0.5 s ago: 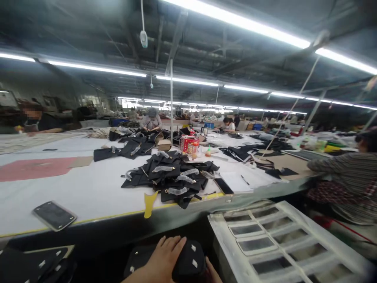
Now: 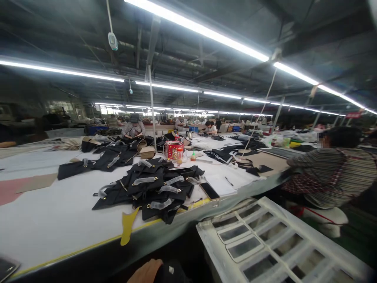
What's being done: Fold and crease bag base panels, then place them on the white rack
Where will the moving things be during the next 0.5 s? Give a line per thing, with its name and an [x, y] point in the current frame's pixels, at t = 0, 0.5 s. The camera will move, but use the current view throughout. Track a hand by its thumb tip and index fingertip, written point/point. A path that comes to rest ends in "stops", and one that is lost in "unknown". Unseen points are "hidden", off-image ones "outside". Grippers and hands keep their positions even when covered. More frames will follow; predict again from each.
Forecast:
large black bag panel with base and metal clasp: outside [118, 278]

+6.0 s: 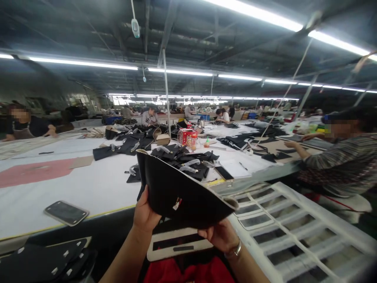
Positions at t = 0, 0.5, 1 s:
large black bag panel with base and metal clasp: [180, 198] [184, 239] [184, 241]
left hand: [151, 187]/[161, 181] [162, 207]/[176, 209] [169, 216]/[177, 215]
right hand: [211, 213]/[206, 213] [192, 191]/[186, 194] [193, 189]/[192, 195]

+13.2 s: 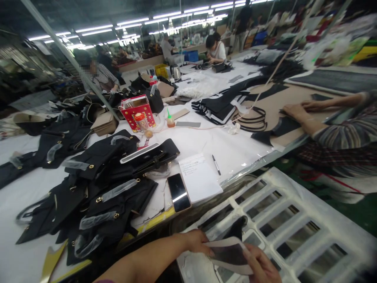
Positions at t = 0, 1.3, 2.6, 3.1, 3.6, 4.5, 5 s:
small black bag panel with white-edged base: [229, 252] [189, 149] [184, 149] stops
black bag panel with white-edged base: [254, 241] [254, 241] [237, 254] [233, 254] [231, 253] [226, 250] [228, 265]
left hand: [216, 256]/[211, 250] [184, 152]/[180, 142] [231, 269]/[229, 263] [218, 253]/[219, 250] unknown

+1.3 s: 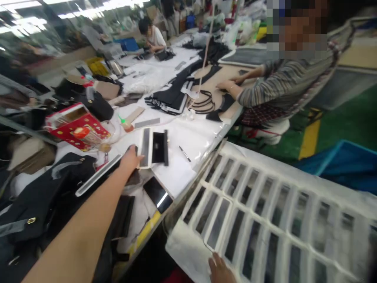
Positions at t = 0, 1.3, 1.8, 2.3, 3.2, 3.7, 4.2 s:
black bag panel with white-edged base: [217, 223] [218, 219] [217, 220] [216, 220] [213, 219] [216, 230] [194, 218]
left hand: [146, 155]/[139, 146] [220, 231]/[218, 227] [209, 224]/[209, 221] unknown

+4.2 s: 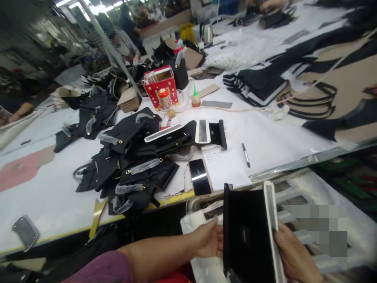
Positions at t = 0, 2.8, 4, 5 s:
large black bag panel with base and metal clasp: [170, 138] [161, 125] [172, 146] [172, 146]
small black bag panel with white-edged base: [210, 133] [210, 133] [209, 130] [202, 164]
black bag panel with white-edged base: [250, 233] [172, 190] stops

